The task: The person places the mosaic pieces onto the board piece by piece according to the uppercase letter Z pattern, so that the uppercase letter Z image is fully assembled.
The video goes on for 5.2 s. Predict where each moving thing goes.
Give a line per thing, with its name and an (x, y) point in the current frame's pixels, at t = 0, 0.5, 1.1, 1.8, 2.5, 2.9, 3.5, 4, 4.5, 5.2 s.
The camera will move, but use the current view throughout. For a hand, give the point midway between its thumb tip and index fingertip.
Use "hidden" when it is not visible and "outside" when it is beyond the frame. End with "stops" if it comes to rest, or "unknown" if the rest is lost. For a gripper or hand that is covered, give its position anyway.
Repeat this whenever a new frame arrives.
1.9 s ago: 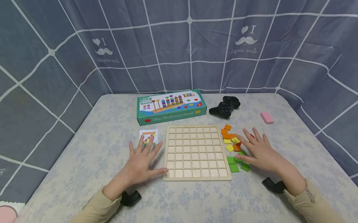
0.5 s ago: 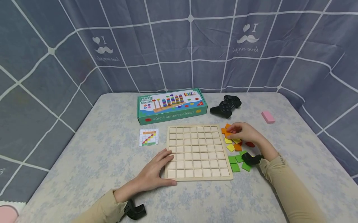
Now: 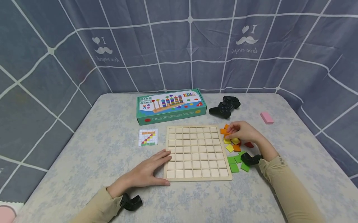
orange square tile: (227, 137) (198, 131) (179, 135) stops
orange square tile: (227, 126) (227, 126) (227, 126) (227, 126) (227, 126) (227, 127) (229, 128) (206, 122) (187, 134) (186, 136)
right hand: (225, 136) (197, 129) (176, 133) (201, 120) (225, 120) (228, 122) (227, 127) (207, 120) (186, 131) (203, 126)

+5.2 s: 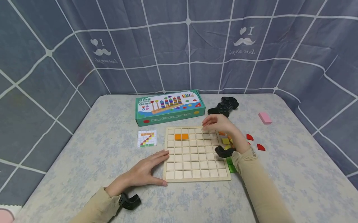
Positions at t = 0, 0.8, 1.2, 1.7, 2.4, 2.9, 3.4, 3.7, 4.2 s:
orange square tile: (222, 133) (222, 133) (222, 132) (223, 131) (199, 132) (192, 137) stops
right hand: (201, 127) (221, 128) (221, 130) (221, 132) (198, 130) (190, 135) (206, 128) (220, 127) (228, 132)

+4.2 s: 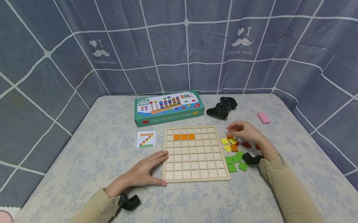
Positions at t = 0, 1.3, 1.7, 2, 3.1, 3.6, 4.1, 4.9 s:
orange square tile: (230, 136) (230, 136) (219, 134) (207, 134) (198, 136) stops
right hand: (227, 132) (227, 137) (217, 134) (205, 132) (210, 134) (226, 138) (230, 146) (232, 150)

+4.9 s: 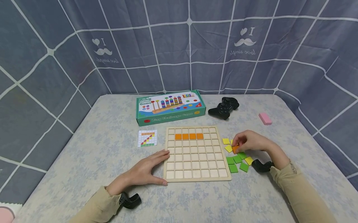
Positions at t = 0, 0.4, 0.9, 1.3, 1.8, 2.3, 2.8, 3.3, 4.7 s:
orange square tile: (235, 149) (225, 142) (208, 134) stops
yellow square tile: (234, 142) (234, 142) (234, 142) (234, 142) (234, 142) (234, 142) (234, 142) (233, 141) (209, 142)
right hand: (233, 150) (223, 141) (205, 132) (204, 134) (212, 133) (226, 134) (229, 139) (230, 142) (207, 140)

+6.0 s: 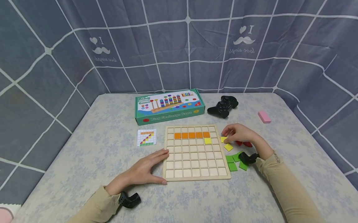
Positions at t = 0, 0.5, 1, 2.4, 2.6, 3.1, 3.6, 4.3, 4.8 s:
yellow square tile: (224, 139) (225, 140) (211, 142) (201, 148) stops
yellow square tile: (228, 147) (228, 147) (228, 147) (228, 147) (228, 147) (228, 147) (228, 147) (226, 146) (201, 149)
right hand: (222, 139) (224, 140) (212, 141) (218, 141) (221, 142) (224, 144) (226, 146) (223, 146) (200, 148)

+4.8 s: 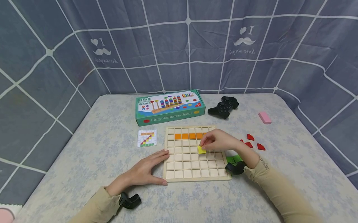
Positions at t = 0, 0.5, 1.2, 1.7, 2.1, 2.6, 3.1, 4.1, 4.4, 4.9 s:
yellow square tile: (201, 150) (195, 157) stops
yellow square tile: hidden hidden hidden (250, 161) (250, 161) (249, 160) (247, 161) (187, 165) stops
right hand: (201, 148) (193, 156) (214, 138) (235, 138) (244, 150) (249, 160) (247, 160) (186, 162) (191, 156) (224, 133)

